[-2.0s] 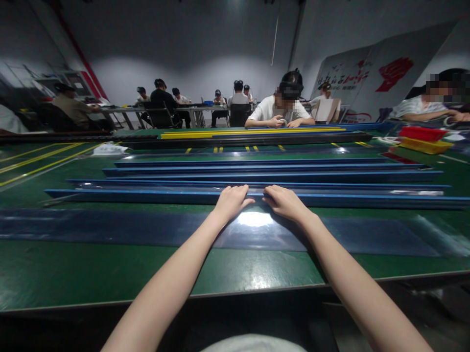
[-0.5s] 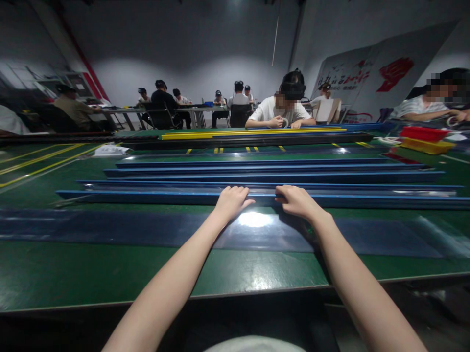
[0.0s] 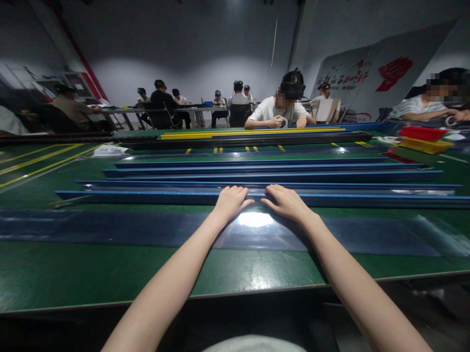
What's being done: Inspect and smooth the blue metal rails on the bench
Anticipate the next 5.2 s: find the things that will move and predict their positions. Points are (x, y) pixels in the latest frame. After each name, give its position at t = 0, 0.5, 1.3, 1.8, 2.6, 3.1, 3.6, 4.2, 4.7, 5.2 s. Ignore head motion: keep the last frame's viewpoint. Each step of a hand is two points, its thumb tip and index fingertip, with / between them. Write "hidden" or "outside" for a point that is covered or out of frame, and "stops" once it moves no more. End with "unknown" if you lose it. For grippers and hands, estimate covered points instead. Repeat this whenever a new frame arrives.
long blue metal channel rail: (266, 195) (266, 195) (273, 194) (272, 195) (276, 194) stops
right hand: (263, 199)/(265, 197) (265, 198)/(267, 198) (274, 198)/(276, 198) (266, 198)/(270, 199) (273, 197)/(278, 199) (268, 201)/(268, 196) (268, 202)/(266, 195) (269, 202)/(266, 196) (269, 201)/(264, 194) (269, 201)/(263, 192)

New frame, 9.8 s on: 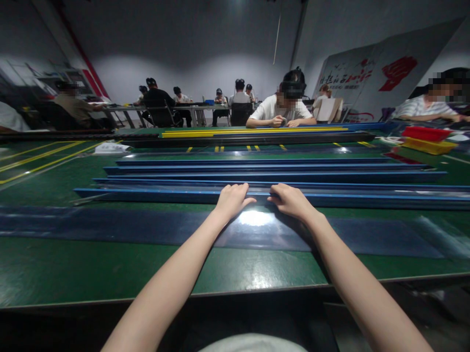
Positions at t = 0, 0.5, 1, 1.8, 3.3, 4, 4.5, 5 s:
long blue metal channel rail: (279, 194) (279, 194) (281, 194) (282, 193) (287, 194) (290, 194) stops

